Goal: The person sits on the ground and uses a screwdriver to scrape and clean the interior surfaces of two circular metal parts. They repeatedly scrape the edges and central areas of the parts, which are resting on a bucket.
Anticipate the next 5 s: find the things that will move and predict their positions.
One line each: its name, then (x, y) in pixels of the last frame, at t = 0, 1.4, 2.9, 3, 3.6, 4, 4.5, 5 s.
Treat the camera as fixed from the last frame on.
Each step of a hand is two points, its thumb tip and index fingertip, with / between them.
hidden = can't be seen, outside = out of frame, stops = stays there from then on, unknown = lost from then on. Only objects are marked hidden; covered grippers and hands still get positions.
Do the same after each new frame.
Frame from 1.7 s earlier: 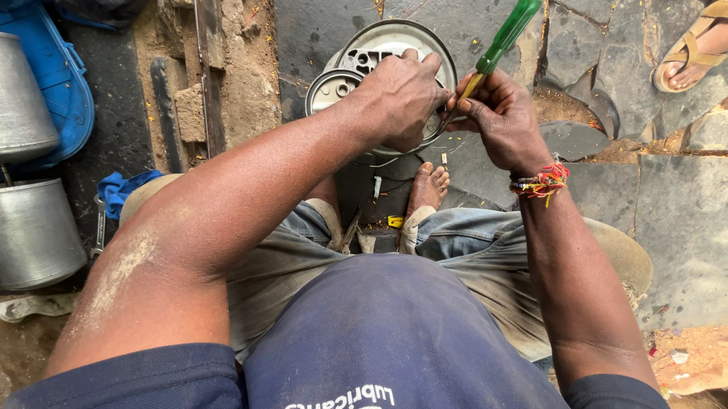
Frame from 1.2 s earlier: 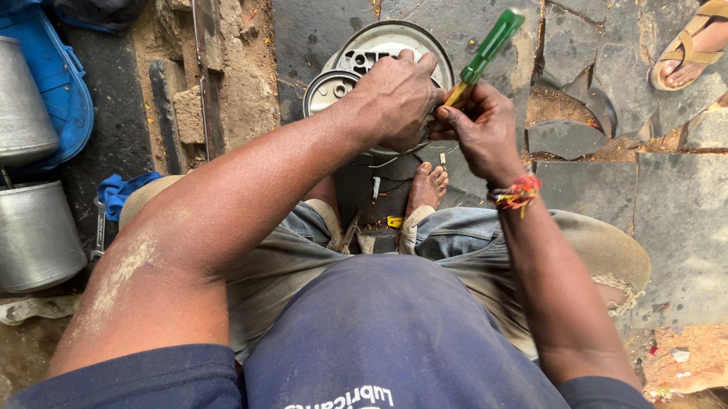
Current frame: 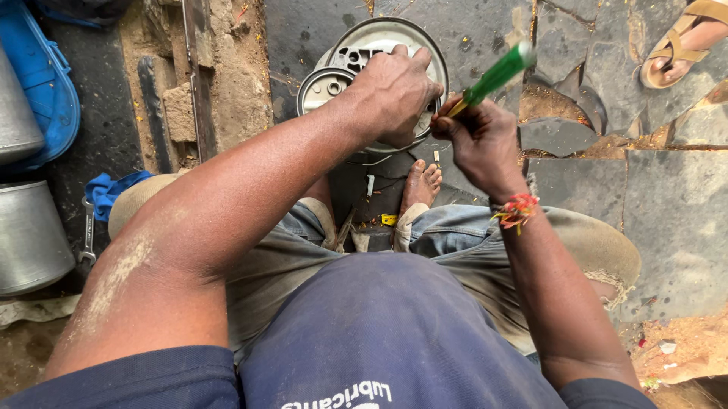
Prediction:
green-handled screwdriver: (473, 95) (484, 107) (483, 111) (481, 110) (471, 101) (521, 94) (464, 93) (461, 84)
left hand: (402, 122)/(423, 100) (402, 124)/(422, 99) (402, 123)/(427, 98) (401, 125)/(426, 98) (404, 125)/(423, 96) (402, 114)/(424, 97) (416, 131)/(415, 90) (410, 130)/(426, 93)
right hand: (443, 120)/(441, 115) (448, 120)/(450, 112) (446, 122)/(448, 114) (443, 123)/(445, 116) (442, 120)/(443, 117) (477, 107)/(479, 101) (439, 114)/(440, 113) (434, 110)/(443, 110)

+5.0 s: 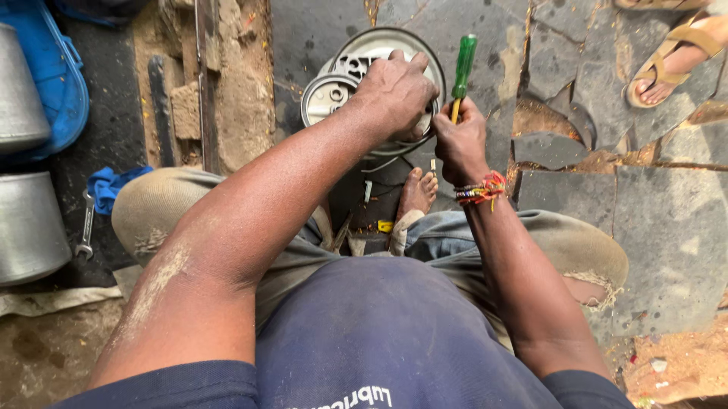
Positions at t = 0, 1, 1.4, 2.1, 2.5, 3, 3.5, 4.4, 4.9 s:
green-handled screwdriver: (460, 91) (454, 111) (455, 115) (465, 72) (458, 61) (533, 73) (482, 84) (469, 87) (460, 89)
metal housing with two circular plates: (369, 91) (378, 110) (375, 113) (386, 121) (387, 119) (386, 117) (382, 116) stops
left hand: (411, 134)/(426, 99) (385, 106)/(437, 98) (377, 106)/(437, 105) (389, 105)/(415, 83) (388, 106)/(414, 76) (389, 101)/(435, 84) (393, 96)/(439, 86) (399, 103)/(438, 87) (400, 103)/(437, 87)
right hand: (433, 115)/(442, 115) (425, 136)/(437, 133) (424, 139)/(436, 133) (444, 104)/(445, 93) (442, 95)/(440, 80) (503, 88)/(495, 84) (453, 97)/(448, 90) (445, 101)/(438, 98) (440, 102)/(432, 99)

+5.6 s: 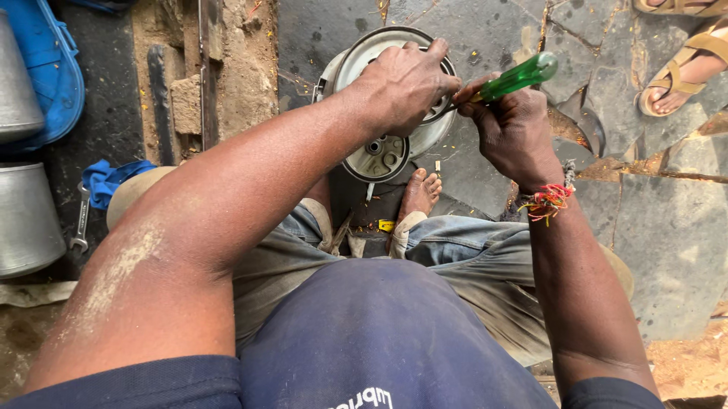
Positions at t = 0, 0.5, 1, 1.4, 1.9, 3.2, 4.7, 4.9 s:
green-handled screwdriver: (491, 90) (510, 80) (499, 106) (506, 79) (492, 73) (479, 58) (461, 81) (462, 86)
left hand: (417, 106)/(453, 91) (407, 105)/(457, 86) (410, 103)/(449, 87) (408, 109)/(424, 82) (405, 107)/(425, 77) (407, 110)/(426, 71) stops
right hand: (472, 101)/(460, 97) (483, 92)/(469, 89) (465, 99)/(461, 98) (474, 88)/(472, 86) (469, 88)/(463, 86) (469, 75)/(455, 77) (434, 108)/(430, 103) (431, 110)/(426, 107)

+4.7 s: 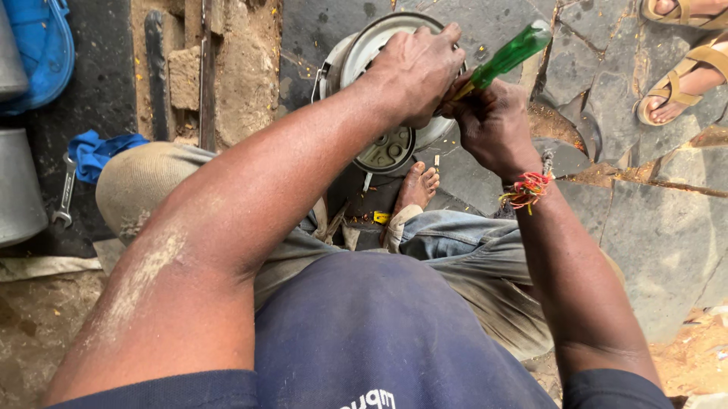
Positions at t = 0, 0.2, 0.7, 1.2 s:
green-handled screwdriver: (482, 75) (484, 80) (519, 67) (513, 52)
right hand: (452, 100)/(449, 95) (450, 102)/(446, 98) (490, 83)/(481, 86) (490, 63)/(477, 68)

